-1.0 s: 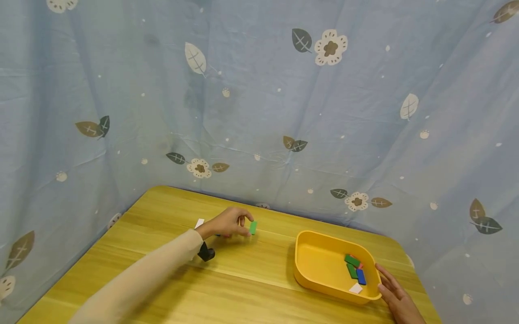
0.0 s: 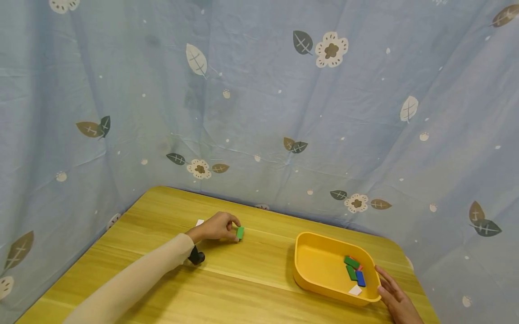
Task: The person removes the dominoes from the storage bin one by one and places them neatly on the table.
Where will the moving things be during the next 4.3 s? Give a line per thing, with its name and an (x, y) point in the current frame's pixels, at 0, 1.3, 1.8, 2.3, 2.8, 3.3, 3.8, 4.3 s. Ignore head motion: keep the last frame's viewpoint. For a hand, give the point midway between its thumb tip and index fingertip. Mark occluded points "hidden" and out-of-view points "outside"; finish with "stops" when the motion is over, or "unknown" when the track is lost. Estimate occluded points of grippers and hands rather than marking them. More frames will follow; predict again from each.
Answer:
left hand: (238, 233) (259, 223) (295, 231) (326, 239) (339, 240) (341, 245) (343, 248) (345, 259)

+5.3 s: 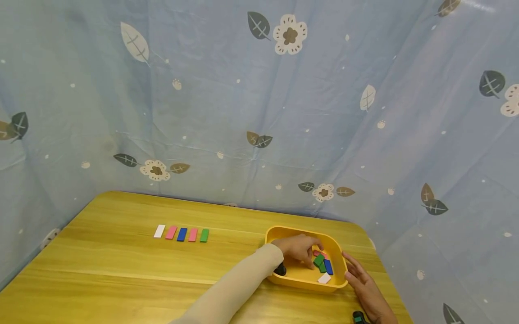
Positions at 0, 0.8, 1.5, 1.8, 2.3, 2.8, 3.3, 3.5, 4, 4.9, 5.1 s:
dark green domino: (319, 260) (320, 258) (323, 247) (319, 243) (306, 239) (290, 237) (263, 235) (253, 235) (230, 239) (177, 243) (167, 245)
left hand: (316, 261) (316, 261) (319, 249) (316, 248) (304, 242) (287, 239) (261, 237) (249, 238) (226, 240) (173, 245) (164, 247)

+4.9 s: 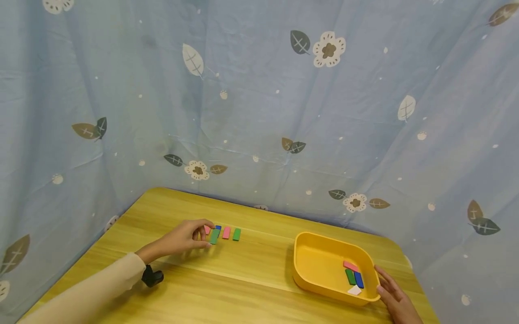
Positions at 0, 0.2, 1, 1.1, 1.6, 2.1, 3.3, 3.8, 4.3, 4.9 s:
dark green domino: (215, 236) (207, 237) (189, 243) (190, 242) (191, 243) (191, 243) hidden (191, 241) stops
left hand: (211, 238) (203, 239) (187, 242) (188, 243) (189, 243) (188, 243) (245, 225) (280, 228) (307, 238) (331, 240)

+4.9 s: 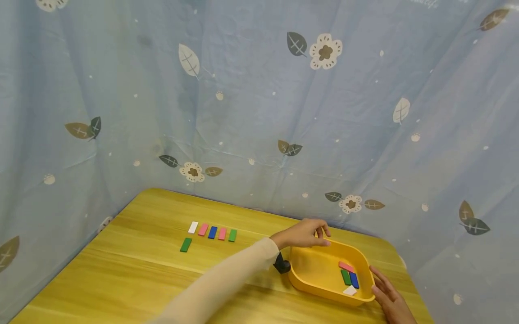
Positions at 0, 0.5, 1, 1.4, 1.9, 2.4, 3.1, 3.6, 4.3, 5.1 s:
pink domino: (346, 267) (346, 267) (346, 267) (346, 267) (347, 266) (347, 266) (346, 268) (344, 271) (344, 265) (335, 252)
left hand: (328, 242) (339, 250) (340, 253) (347, 261) (346, 268) (346, 271) (341, 272) (342, 272) (342, 266) (334, 253)

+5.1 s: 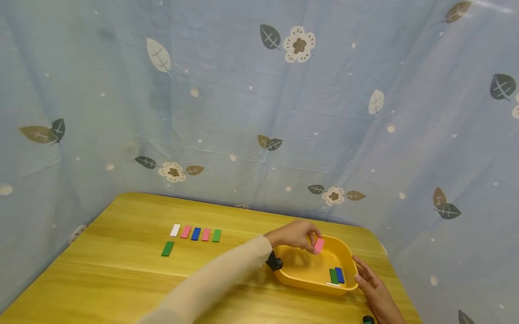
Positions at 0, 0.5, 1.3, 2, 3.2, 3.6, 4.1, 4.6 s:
pink domino: (319, 245) (302, 241) (276, 230) (256, 237) (217, 248) (207, 249) (194, 252) (184, 252)
left hand: (318, 247) (301, 243) (275, 232) (256, 238) (216, 249) (204, 250) (193, 253) (183, 252)

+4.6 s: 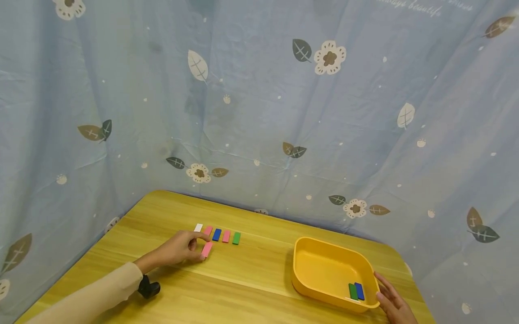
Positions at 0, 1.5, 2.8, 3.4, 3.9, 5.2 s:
left hand: (205, 249) (208, 242) (289, 247) (322, 257) (341, 271) (353, 293)

